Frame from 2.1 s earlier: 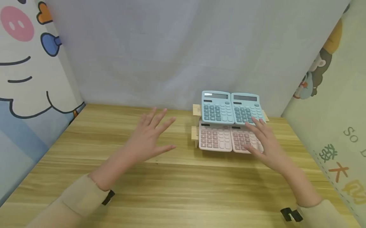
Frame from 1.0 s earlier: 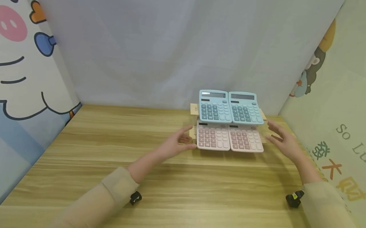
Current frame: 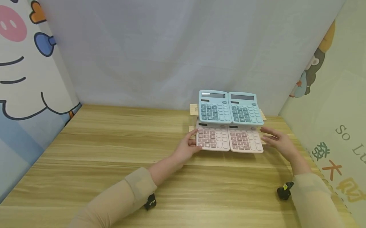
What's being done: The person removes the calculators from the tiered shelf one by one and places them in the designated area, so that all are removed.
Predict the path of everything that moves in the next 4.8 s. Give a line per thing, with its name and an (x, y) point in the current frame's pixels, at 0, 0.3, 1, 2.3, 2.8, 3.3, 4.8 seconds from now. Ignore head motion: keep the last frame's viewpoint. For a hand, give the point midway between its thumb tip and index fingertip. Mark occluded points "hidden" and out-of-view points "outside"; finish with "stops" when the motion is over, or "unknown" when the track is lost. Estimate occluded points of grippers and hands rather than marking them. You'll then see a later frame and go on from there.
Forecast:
light blue calculator: (214, 106) (214, 106) (214, 106) (215, 108) (213, 108) (210, 108) (181, 100)
left hand: (196, 136) (196, 136) (195, 123) (198, 115) (197, 115) (193, 115) (165, 110)

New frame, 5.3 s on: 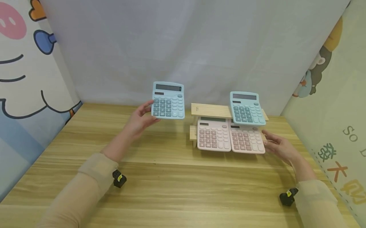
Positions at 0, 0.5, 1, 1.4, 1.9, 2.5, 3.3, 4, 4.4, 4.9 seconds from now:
light blue calculator: (168, 100) (166, 107) (164, 112) (164, 116) stops
left hand: (154, 110) (153, 114) (153, 117) (152, 119) (152, 120) (151, 123) (152, 122) (160, 119) (171, 118) (187, 115)

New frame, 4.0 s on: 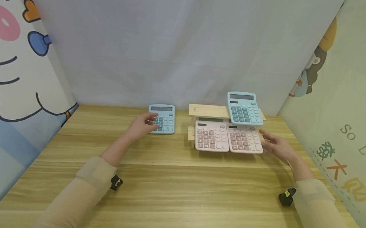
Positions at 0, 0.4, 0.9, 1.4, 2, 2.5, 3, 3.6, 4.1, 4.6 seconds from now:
left hand: (158, 120) (169, 119) (185, 116) (199, 114) (212, 113) (220, 115) (225, 116) stops

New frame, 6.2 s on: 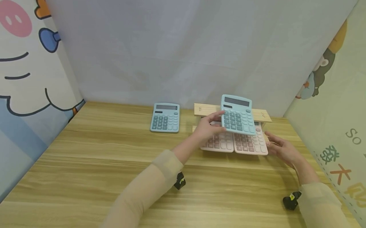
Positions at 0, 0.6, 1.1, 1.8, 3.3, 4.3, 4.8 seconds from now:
light blue calculator: (238, 115) (230, 115) (225, 114) (216, 113) (167, 101) (140, 100) (136, 103)
left hand: (221, 120) (214, 120) (208, 120) (196, 119) (150, 111) (127, 109) (124, 110)

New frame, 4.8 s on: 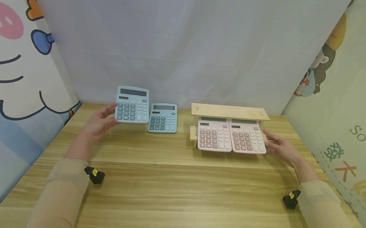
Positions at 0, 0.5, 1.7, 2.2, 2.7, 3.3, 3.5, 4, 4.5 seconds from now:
light blue calculator: (132, 104) (132, 110) (133, 116) stops
left hand: (121, 111) (120, 115) (121, 121) (119, 122) (117, 120) (124, 116) (128, 116) (142, 115) (157, 118)

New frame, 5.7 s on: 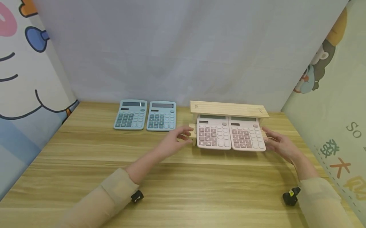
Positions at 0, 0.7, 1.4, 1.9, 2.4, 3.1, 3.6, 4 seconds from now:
pink calculator: (214, 132) (214, 132) (214, 132) (213, 134) (213, 135) (212, 139) (206, 141) (199, 139)
left hand: (191, 134) (198, 138) (196, 139) (196, 142) (195, 139) (194, 143) (187, 145) (181, 144)

